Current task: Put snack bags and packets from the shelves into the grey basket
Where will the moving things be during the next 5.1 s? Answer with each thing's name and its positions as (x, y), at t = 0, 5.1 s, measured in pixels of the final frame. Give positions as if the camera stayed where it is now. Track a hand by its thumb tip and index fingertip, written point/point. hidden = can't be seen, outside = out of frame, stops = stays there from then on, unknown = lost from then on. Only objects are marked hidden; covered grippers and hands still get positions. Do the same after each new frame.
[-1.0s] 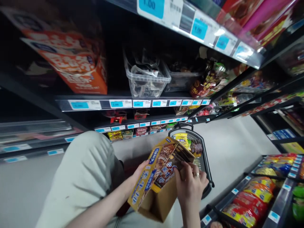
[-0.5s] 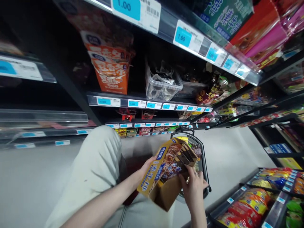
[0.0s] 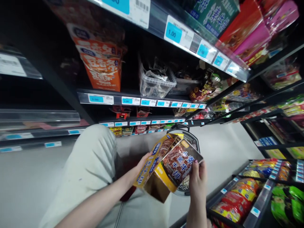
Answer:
right hand: (194, 160)/(192, 161) (190, 167)/(191, 163)

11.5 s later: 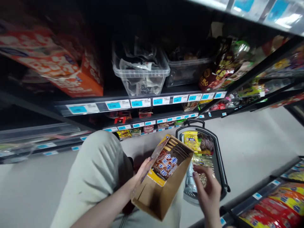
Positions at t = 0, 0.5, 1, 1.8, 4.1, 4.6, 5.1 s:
yellow cardboard snack box: hidden (163, 187) (162, 184) (155, 187) hidden hidden (160, 188)
brown and yellow snack packet: hidden (169, 181) (167, 185) (180, 209) (208, 142) (208, 146) (208, 146)
right hand: (201, 169)/(200, 164) (177, 179)/(191, 170) (188, 191)/(188, 188) (189, 217)/(191, 198) (204, 147)/(205, 148) (204, 170)/(203, 168) (177, 178)/(186, 169)

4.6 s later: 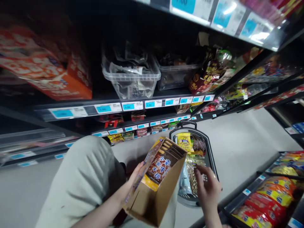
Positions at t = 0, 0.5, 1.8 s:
brown and yellow snack packet: hidden (165, 176) (161, 186)
right hand: (195, 168)/(194, 166) (170, 177)/(178, 168) (166, 189)/(171, 173)

